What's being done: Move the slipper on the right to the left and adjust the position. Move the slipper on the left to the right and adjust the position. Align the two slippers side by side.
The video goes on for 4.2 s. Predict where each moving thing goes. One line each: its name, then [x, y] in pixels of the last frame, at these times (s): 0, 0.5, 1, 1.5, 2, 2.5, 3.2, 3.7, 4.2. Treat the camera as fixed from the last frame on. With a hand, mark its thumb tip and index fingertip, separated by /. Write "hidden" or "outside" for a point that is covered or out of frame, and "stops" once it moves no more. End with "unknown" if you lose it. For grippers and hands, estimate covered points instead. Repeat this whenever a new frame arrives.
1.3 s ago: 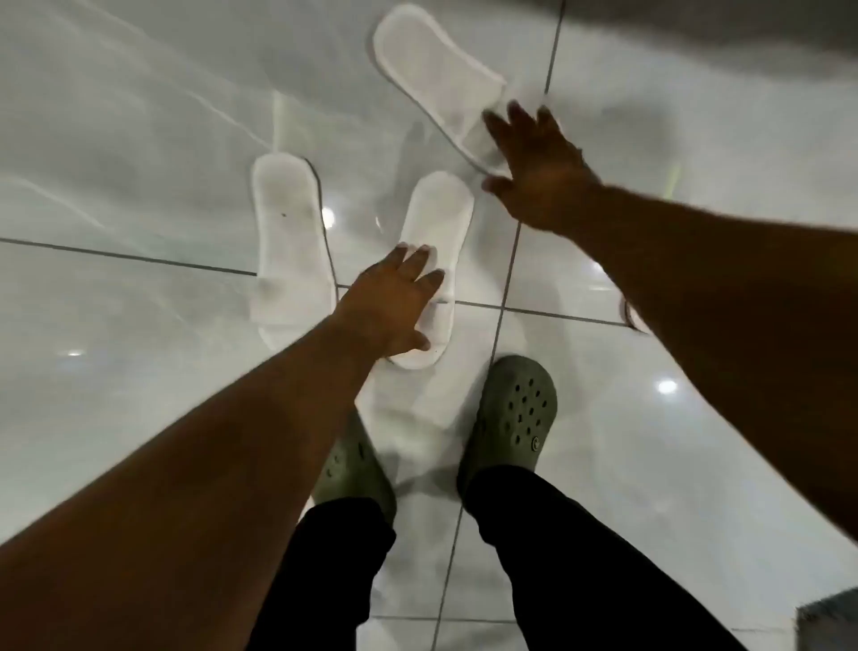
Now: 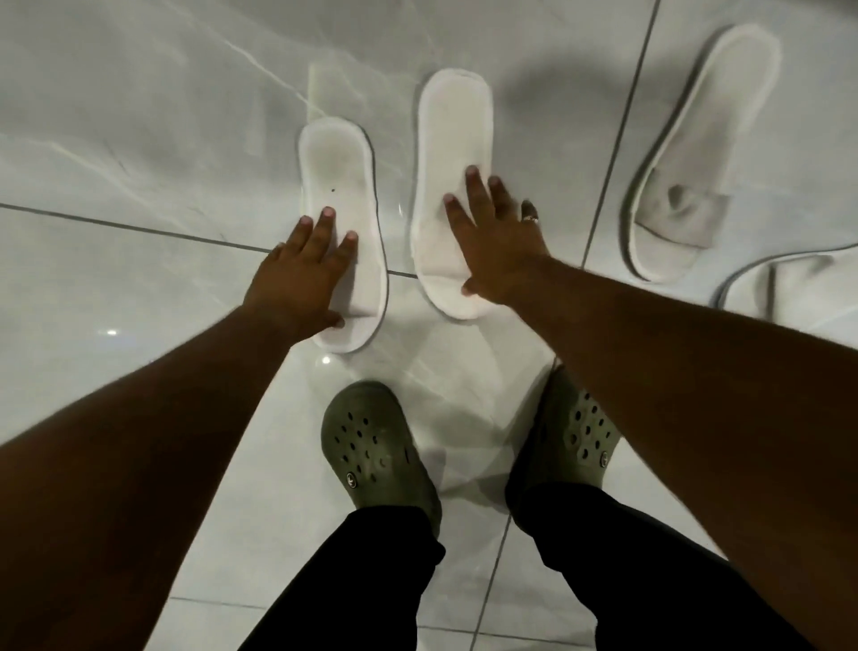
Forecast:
white slipper with a dark speck: [342, 234] [344, 226] [355, 229] [533, 195] [455, 142] [385, 135] [395, 126] stops
white slipper with a smooth strap: [456, 193] [425, 32] [439, 63] [308, 16] [351, 121] [266, 112] [281, 112] stops
white slipper with a dented strap: [700, 154] [700, 154] [700, 154] [700, 154] [700, 154] [700, 154] [728, 151] [584, 167] [567, 203]
white slipper with a creased strap: [802, 287] [802, 287] [802, 287] [802, 287] [802, 287] [802, 287] outside [784, 203] [804, 205]
left hand: [344, 320]/[349, 227] [393, 309]/[355, 224] [410, 136]/[433, 37] [328, 135]/[301, 42] [334, 224]/[335, 132] [258, 212]/[247, 116] [673, 257]/[729, 169] [553, 273]/[599, 187] [526, 277]/[556, 171]
right hand: [467, 292]/[454, 190] [418, 155]/[441, 41] [395, 296]/[370, 231] [531, 286]/[556, 211] [438, 242]/[469, 162] [373, 238]/[396, 154] [746, 280]/[837, 273] [655, 296]/[695, 221] [634, 308]/[694, 220]

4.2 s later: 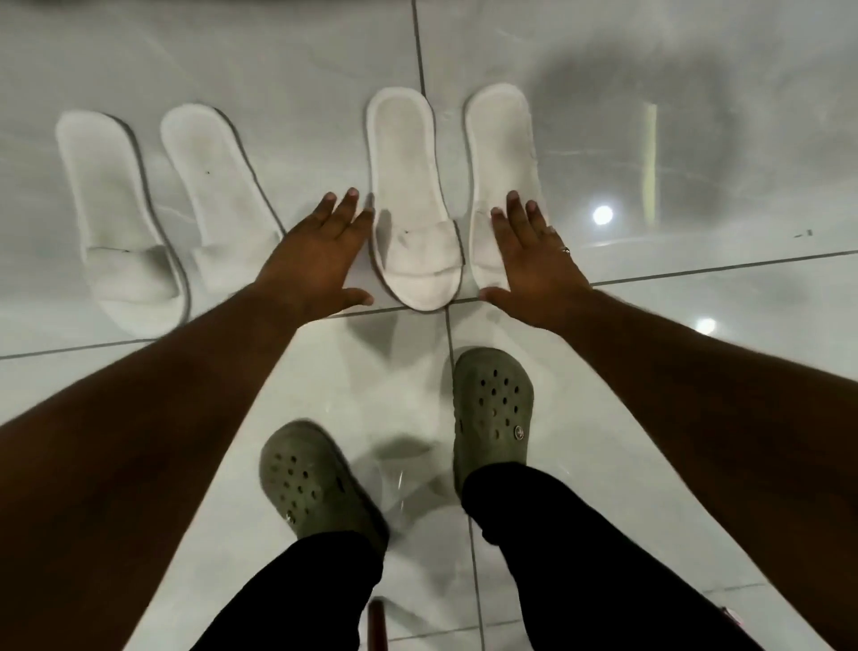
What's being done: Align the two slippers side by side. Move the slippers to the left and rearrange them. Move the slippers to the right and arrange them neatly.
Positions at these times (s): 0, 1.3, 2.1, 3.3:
white slipper with a dark speck: [225, 201] [50, 234] hidden hidden
white slipper with a smooth strap: [121, 223] outside [93, 277] hidden
white slipper with a dented strap: [412, 199] [412, 199] [412, 201] [575, 192]
white slipper with a creased strap: [505, 188] hidden [494, 191] [723, 166]
left hand: [373, 297]/[365, 202] outside [440, 289]/[454, 206] [573, 267]/[587, 174]
right hand: [479, 294]/[500, 206] [50, 328]/[15, 242] [508, 283]/[520, 197] [675, 266]/[688, 189]

